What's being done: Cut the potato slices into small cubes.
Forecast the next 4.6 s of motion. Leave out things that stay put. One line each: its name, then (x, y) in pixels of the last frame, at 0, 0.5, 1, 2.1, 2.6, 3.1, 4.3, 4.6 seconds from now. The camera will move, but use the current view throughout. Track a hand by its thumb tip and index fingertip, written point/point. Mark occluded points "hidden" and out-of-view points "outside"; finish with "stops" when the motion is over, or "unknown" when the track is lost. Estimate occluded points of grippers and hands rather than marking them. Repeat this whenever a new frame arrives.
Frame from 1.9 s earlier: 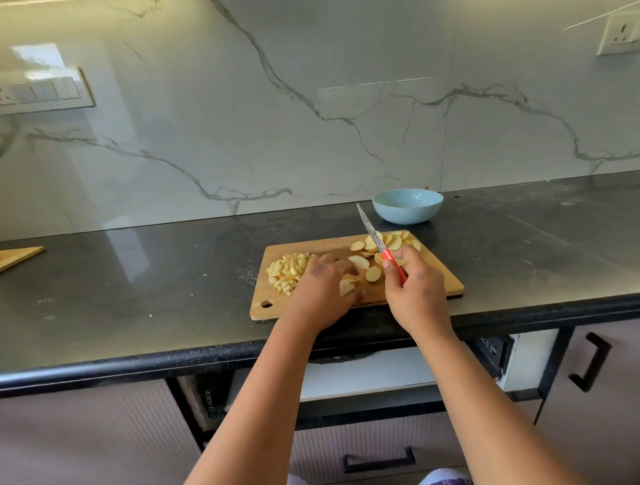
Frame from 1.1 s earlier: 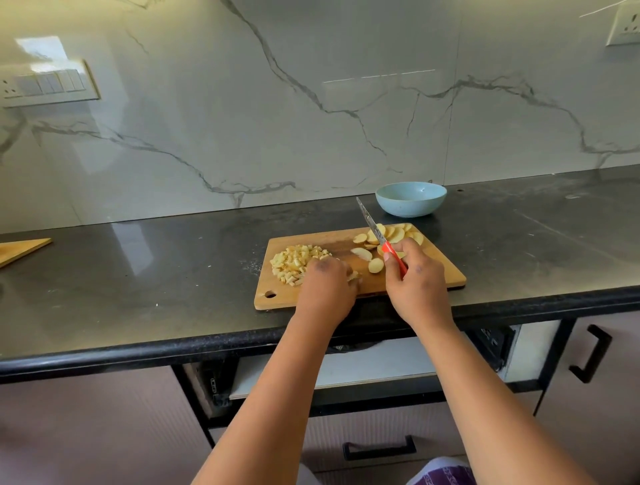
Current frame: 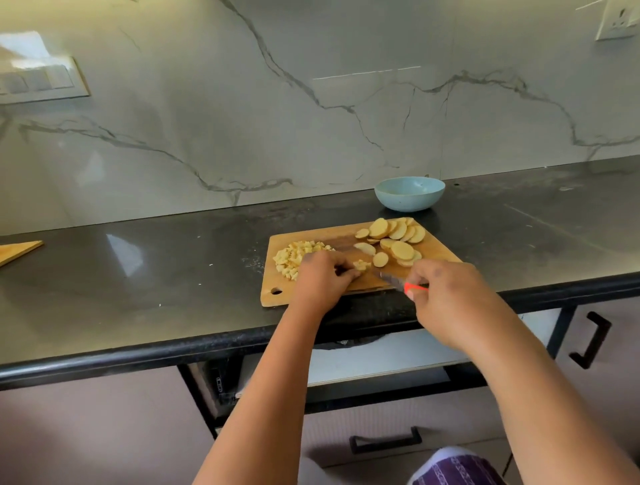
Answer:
knife with red handle: (404, 286) (382, 281) (373, 284) (393, 218) (388, 221) (443, 212) (393, 278) (385, 276)
small round potato slice: (380, 259) (380, 259) (380, 259) (380, 259) (380, 259) (380, 259) (370, 266) (370, 266)
left hand: (357, 266)/(353, 266) (353, 268)/(352, 270) (348, 268)/(347, 269) (378, 265)/(370, 256) (338, 245)/(331, 242) (318, 228)/(329, 220) (372, 261)/(366, 253) (372, 262)/(372, 262)
right hand: (415, 292)/(408, 289) (395, 293)/(387, 288) (387, 294)/(384, 297) (396, 222)/(393, 229) (391, 223)/(390, 229) (449, 222)/(436, 223) (402, 280)/(397, 284) (405, 279)/(393, 286)

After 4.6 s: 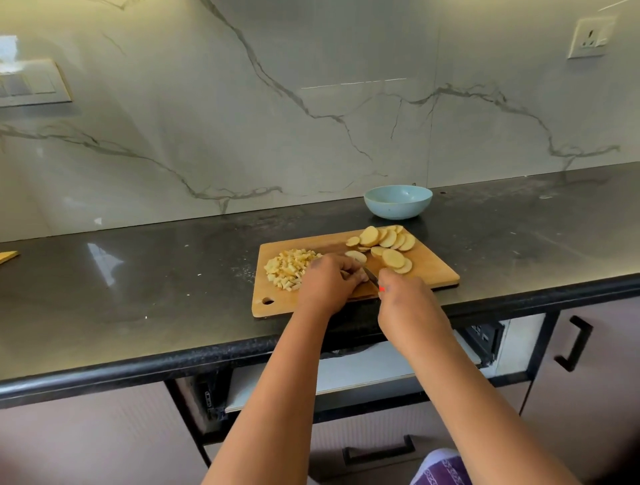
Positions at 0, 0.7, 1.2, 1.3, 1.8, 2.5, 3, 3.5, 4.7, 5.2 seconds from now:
knife with red handle: (378, 285) (385, 292) (383, 294) (394, 304) (374, 294) (408, 294) (394, 267) (390, 264) (399, 244) (407, 281)
left hand: (363, 271)/(363, 270) (360, 272)/(357, 277) (357, 273)/(357, 281) (349, 277)/(352, 281) (343, 280)/(354, 287) (361, 278)/(355, 283) (383, 271)/(367, 259) (371, 236)/(368, 242) (363, 269)/(368, 265) (350, 275)/(348, 263)
right hand: (397, 288)/(386, 295) (397, 297)/(393, 300) (401, 303)/(391, 303) (410, 310)/(402, 308) (390, 299)/(382, 301) (414, 294)/(411, 296) (407, 274)/(401, 272) (403, 270)/(393, 267) (412, 251)/(403, 245) (413, 282)/(413, 282)

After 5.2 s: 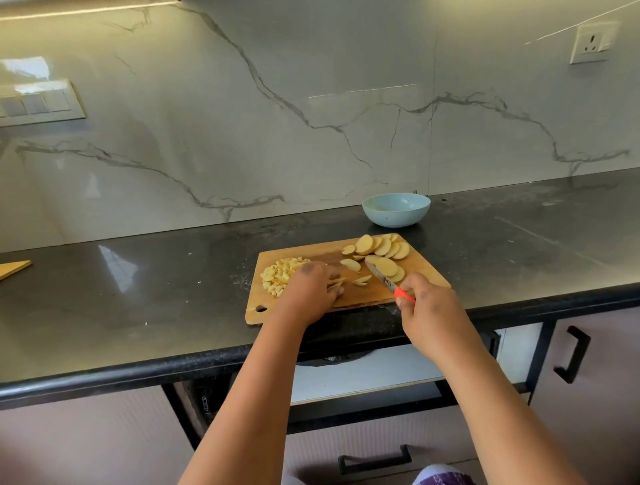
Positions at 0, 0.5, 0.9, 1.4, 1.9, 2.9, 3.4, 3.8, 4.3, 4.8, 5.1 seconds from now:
knife with red handle: (395, 289) (365, 293) (381, 284) (385, 291) (376, 289) (371, 287) (366, 297) (363, 290) (354, 294) (384, 252) (377, 238)
small round potato slice: (361, 281) (347, 284) (350, 278) (349, 277) (347, 279) (343, 280) (341, 281) (339, 282) (344, 283) (350, 284) hidden
left hand: (341, 283)/(340, 271) (342, 271)/(341, 272) (355, 275)/(345, 269) (346, 279)/(343, 272) (343, 276)/(345, 266) (341, 277)/(339, 277) (340, 277)/(339, 278) (336, 279)/(322, 261) (333, 278)/(322, 261) (341, 266)/(338, 259) (343, 266)/(340, 260)
right hand: (401, 291)/(401, 290) (373, 298)/(370, 295) (386, 285)/(385, 278) (393, 291)/(388, 287) (381, 290)/(379, 284) (376, 290)/(374, 291) (380, 308)/(370, 300) (369, 291)/(367, 291) (363, 304)/(358, 298) (395, 255)/(390, 260) (385, 243)/(380, 242)

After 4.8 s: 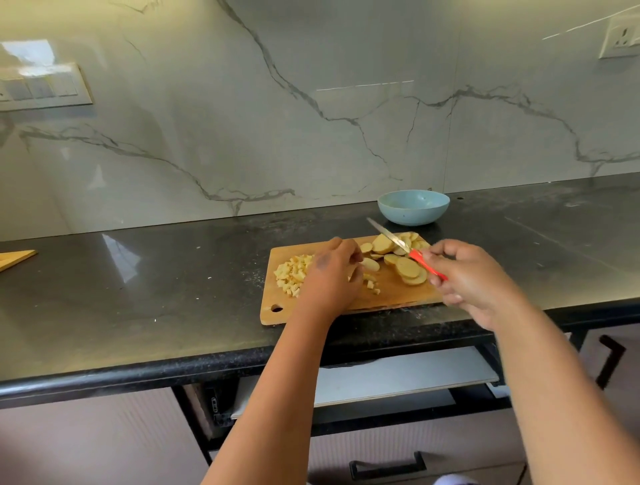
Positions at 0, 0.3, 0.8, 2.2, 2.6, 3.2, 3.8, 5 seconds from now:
knife with red handle: (410, 252) (401, 237) (402, 238) (398, 297) (394, 294) (427, 277) (423, 287) (414, 294)
half-moon potato slice: (370, 264) (370, 264) (370, 264) (364, 280) (364, 280) (370, 283) (380, 277) (381, 279)
left hand: (362, 266)/(359, 258) (362, 265)/(359, 259) (349, 242)/(348, 234) (343, 284)/(357, 281) (339, 284)/(357, 280) (365, 270)/(355, 280) (384, 277)/(377, 259) (361, 283)/(376, 281)
right hand: (422, 256)/(417, 261) (411, 242)/(405, 241) (412, 243)/(404, 242) (411, 302)/(404, 299) (409, 309)/(397, 295) (434, 279)/(432, 279) (434, 292)/(429, 290) (430, 310)/(420, 297)

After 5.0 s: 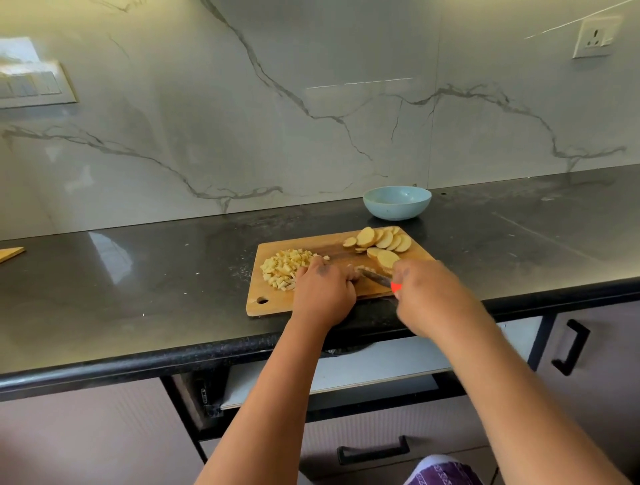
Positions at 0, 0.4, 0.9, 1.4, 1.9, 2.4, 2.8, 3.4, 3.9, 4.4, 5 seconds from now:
knife with red handle: (391, 284) (373, 287) (389, 229) (388, 230) (402, 224) (409, 222) (408, 223) (409, 224) (410, 224) (416, 223) (377, 235)
large round potato slice: (388, 259) (388, 259) (388, 259) (388, 259) (388, 259) (388, 259) (388, 259) hidden hidden (361, 268) (361, 274)
left hand: (343, 275)/(358, 273) (336, 278)/(342, 290) (382, 268)/(366, 265) (337, 258)/(329, 251) (305, 241)/(313, 240) (340, 235)/(343, 233) (393, 267)/(383, 244) (386, 258)/(379, 250) (389, 262)/(382, 258) (356, 259)/(348, 257) (357, 274)/(355, 272)
right hand: (405, 298)/(396, 287) (390, 299)/(376, 292) (396, 232)/(396, 234) (396, 238)/(396, 234) (412, 235)/(409, 232) (419, 235)/(414, 232) (419, 236)/(413, 232) (419, 236)/(416, 229) (420, 236)/(417, 231) (425, 236)/(423, 230) (388, 242)/(389, 246)

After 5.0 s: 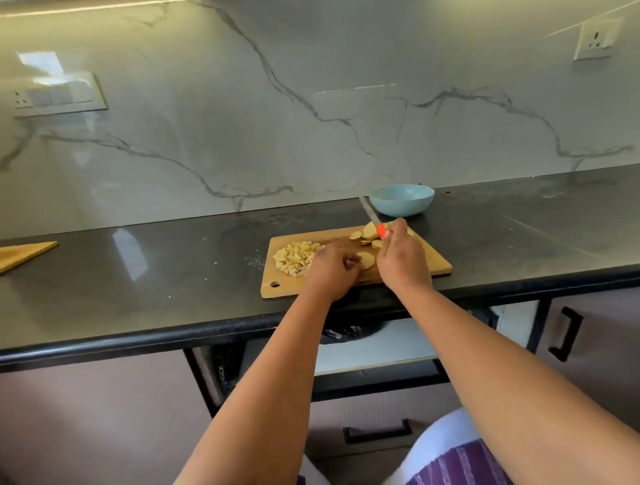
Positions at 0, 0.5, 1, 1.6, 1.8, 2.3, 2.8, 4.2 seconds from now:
knife with red handle: (379, 225) (366, 229) (369, 232) (372, 251) (388, 265) (377, 269) (393, 273) (390, 234)
left hand: (360, 261)/(359, 260) (359, 262)/(355, 259) (362, 259)/(354, 258) (360, 257)/(352, 263) (357, 257)/(349, 268) (344, 257)/(349, 262) (346, 257)/(349, 263) (376, 259)/(361, 233)
right hand: (389, 232)/(390, 235) (372, 234)/(378, 236) (377, 239)/(375, 233) (396, 266)/(393, 258) (411, 251)/(413, 259) (392, 282)/(381, 275) (408, 279)/(403, 284) (394, 232)/(390, 229)

